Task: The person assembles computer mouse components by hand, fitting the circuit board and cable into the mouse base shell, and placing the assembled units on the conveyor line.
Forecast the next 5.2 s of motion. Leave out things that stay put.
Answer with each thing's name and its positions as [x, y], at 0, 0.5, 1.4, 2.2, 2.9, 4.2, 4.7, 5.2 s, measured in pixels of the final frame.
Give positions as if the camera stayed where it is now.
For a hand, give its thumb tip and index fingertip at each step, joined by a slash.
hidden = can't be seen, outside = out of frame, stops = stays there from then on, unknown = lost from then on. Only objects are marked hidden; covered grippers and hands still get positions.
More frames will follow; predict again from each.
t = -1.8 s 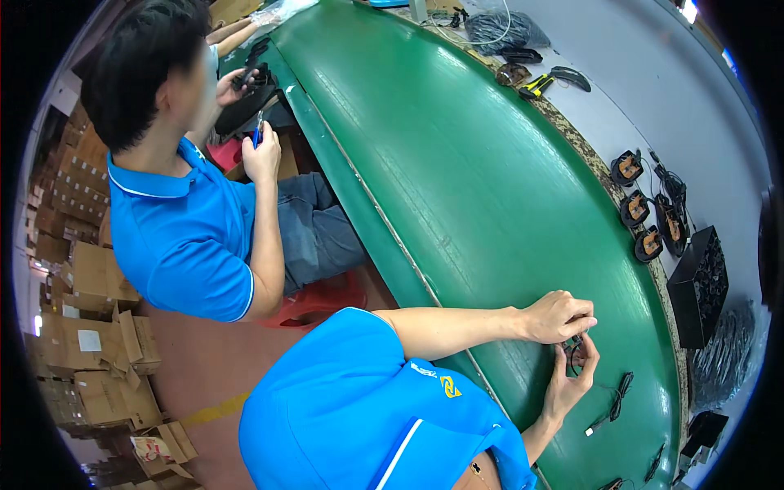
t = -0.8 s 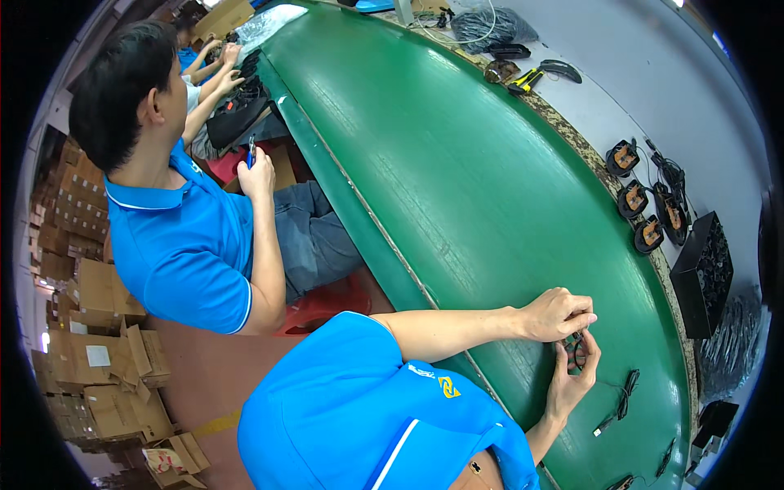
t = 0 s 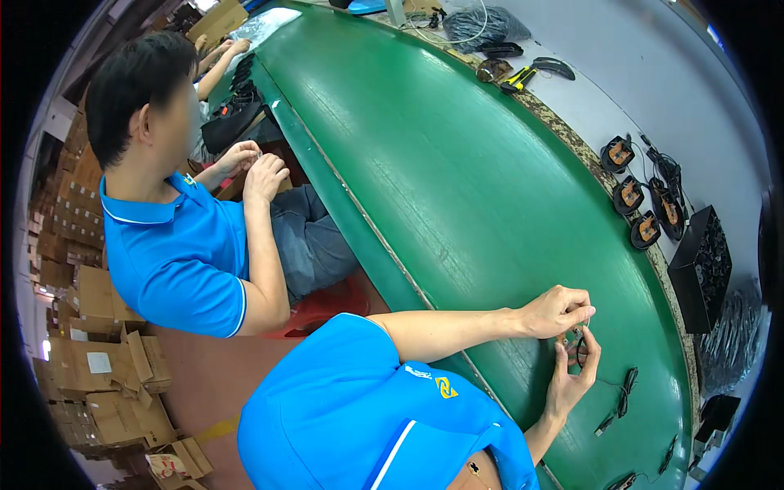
mouse circuit board with black USB cable: [575, 344] [578, 344] [588, 324] [610, 312] [598, 305] [592, 311] [593, 311] [576, 308]
left hand: [588, 313]/[579, 321] [587, 322]/[581, 326] [596, 310]/[597, 311] [618, 290]/[615, 297] [608, 289]/[608, 290] [601, 291]/[599, 292] [601, 294]/[599, 295] [580, 290]/[579, 292]
right hand: [557, 348]/[581, 329] [560, 349]/[586, 330] [573, 333]/[601, 315] [604, 326]/[628, 311] [586, 317]/[615, 301] [581, 323]/[609, 306] [581, 323]/[610, 307] [562, 321]/[590, 299]

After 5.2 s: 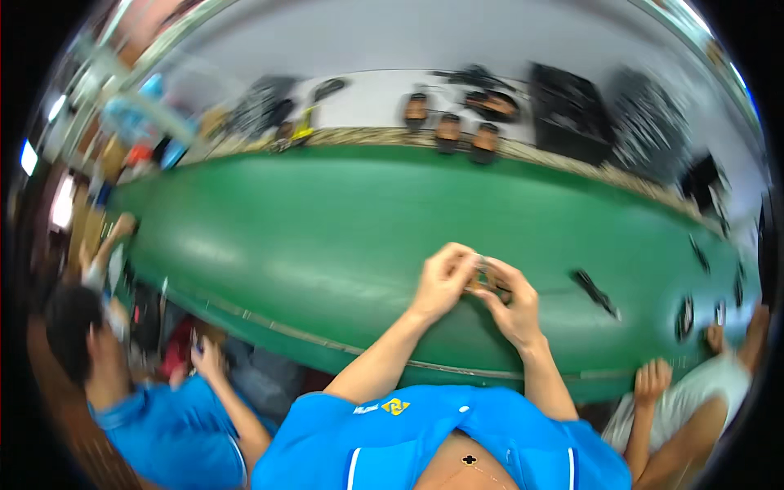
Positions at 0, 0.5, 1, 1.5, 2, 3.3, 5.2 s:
mouse circuit board with black USB cable: [483, 278] [503, 302] [503, 300] [505, 305] [501, 296] [511, 296] [512, 292]
left hand: [474, 262]/[477, 262] [495, 285]/[497, 288] [494, 284]/[494, 287] [495, 286]/[495, 288] [493, 285]/[491, 287] [498, 280]/[496, 283] [503, 274]/[503, 275]
right hand: [479, 296]/[489, 262] [498, 314]/[510, 284] [497, 313]/[509, 284] unknown

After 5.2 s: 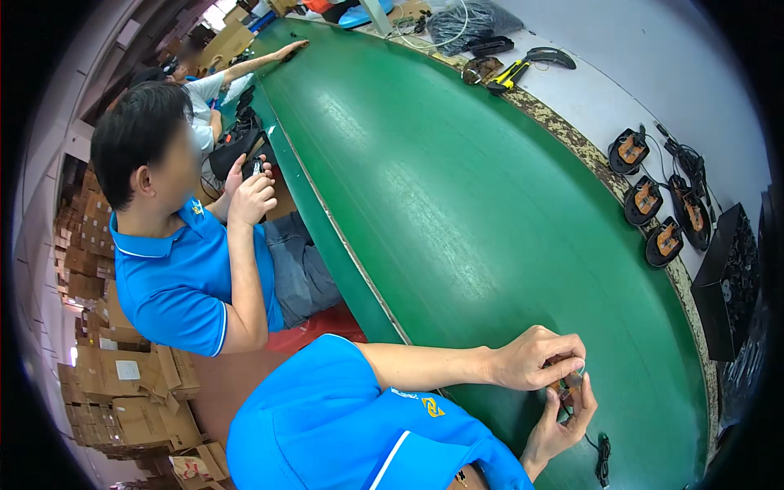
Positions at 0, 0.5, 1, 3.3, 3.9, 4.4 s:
mouse circuit board with black USB cable: [567, 385] [567, 385] [565, 385] [565, 384] [561, 365] [558, 350]
right hand: [545, 392]/[581, 377] [545, 392]/[581, 376] [545, 392]/[581, 376] [546, 394]/[580, 376] [551, 391]/[580, 373] [552, 391]/[565, 377]

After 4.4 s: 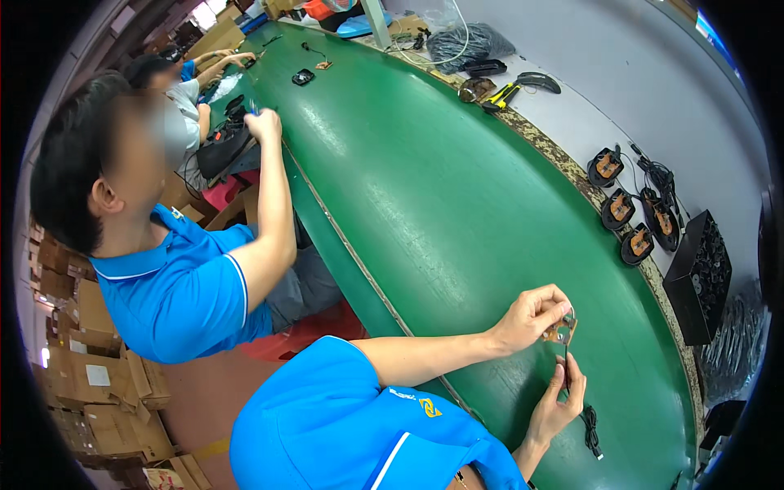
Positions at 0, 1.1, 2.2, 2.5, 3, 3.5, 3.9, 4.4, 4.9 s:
mouse circuit board with black USB cable: [560, 331] [562, 371] [567, 372] [566, 360] [570, 373] [563, 364] [557, 368] [571, 341] [569, 274]
left hand: [565, 310]/[565, 314] [576, 356]/[581, 356] [573, 356]/[572, 357] [572, 344]/[571, 344] [572, 357]/[571, 358] [570, 353]/[568, 355] [569, 359]/[564, 360] [573, 334]/[577, 331] [560, 269]/[567, 261]
right hand: [556, 370]/[567, 355] [580, 379]/[584, 369] [553, 373]/[586, 362] [553, 373]/[589, 361] [573, 378]/[609, 367] [569, 384]/[591, 369] [580, 399]/[601, 383] [565, 371]/[575, 356] [581, 373]/[586, 365]

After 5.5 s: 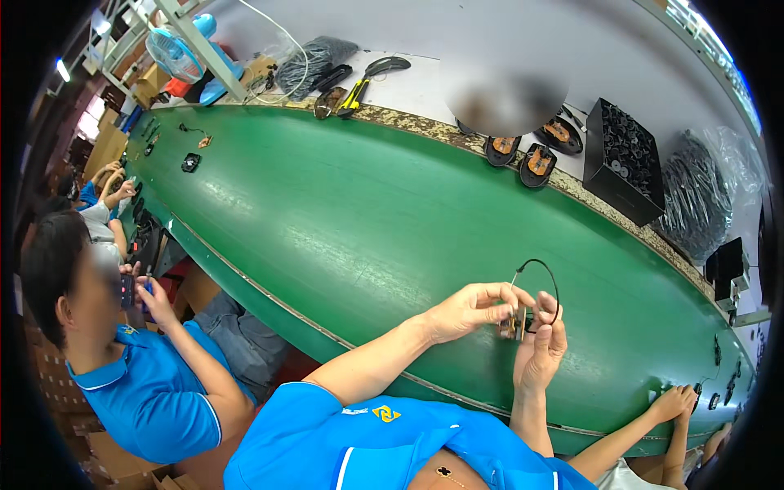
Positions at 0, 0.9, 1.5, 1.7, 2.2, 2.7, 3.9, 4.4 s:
mouse circuit board with black USB cable: [513, 322] [495, 288] [492, 284] [516, 303] [519, 297] [511, 292] [532, 302] [519, 311]
left hand: [510, 314]/[513, 313] [485, 281]/[492, 276] [489, 279]/[495, 274] [507, 293]/[510, 287] [454, 198]/[463, 178] [351, 102]/[326, 97] [515, 277]/[528, 256] [507, 320]/[508, 310]
right hand: [531, 325]/[525, 315] [511, 313]/[523, 290] [500, 324]/[516, 303] [502, 323]/[518, 301] [511, 312]/[519, 296] [506, 306]/[514, 287] [520, 319]/[527, 301] [533, 328]/[541, 308]

